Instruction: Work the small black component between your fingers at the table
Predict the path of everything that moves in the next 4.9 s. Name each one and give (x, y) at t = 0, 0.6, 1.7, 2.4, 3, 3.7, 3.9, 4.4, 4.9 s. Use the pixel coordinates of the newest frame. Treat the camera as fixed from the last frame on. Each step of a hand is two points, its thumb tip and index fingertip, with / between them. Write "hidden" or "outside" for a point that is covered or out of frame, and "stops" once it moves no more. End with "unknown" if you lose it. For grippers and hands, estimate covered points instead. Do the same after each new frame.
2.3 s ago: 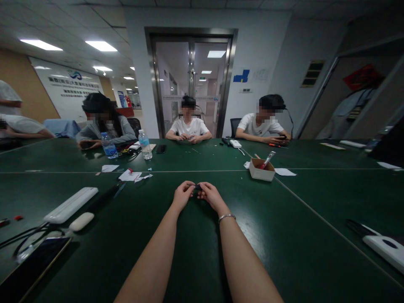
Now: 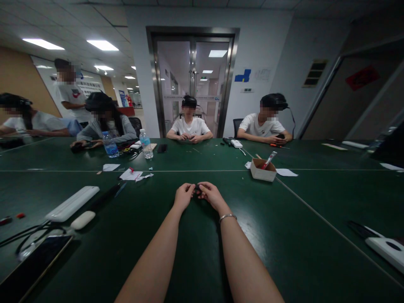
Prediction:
left hand: (195, 185)/(195, 188) (195, 185)/(194, 191) (197, 188)/(196, 186) (195, 186)/(196, 185) (195, 186)/(195, 184) (190, 182)/(190, 181) (187, 181)/(187, 184) (184, 183)/(187, 185) (194, 186)/(194, 190)

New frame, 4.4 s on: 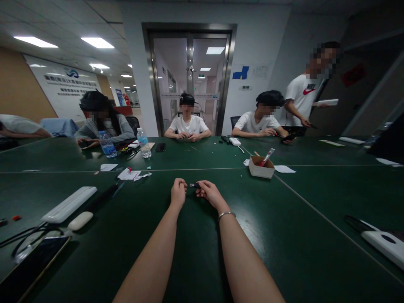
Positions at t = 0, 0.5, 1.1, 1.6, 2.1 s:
left hand: (183, 182)/(185, 183) (192, 184)/(193, 188) (192, 184)/(191, 184) stops

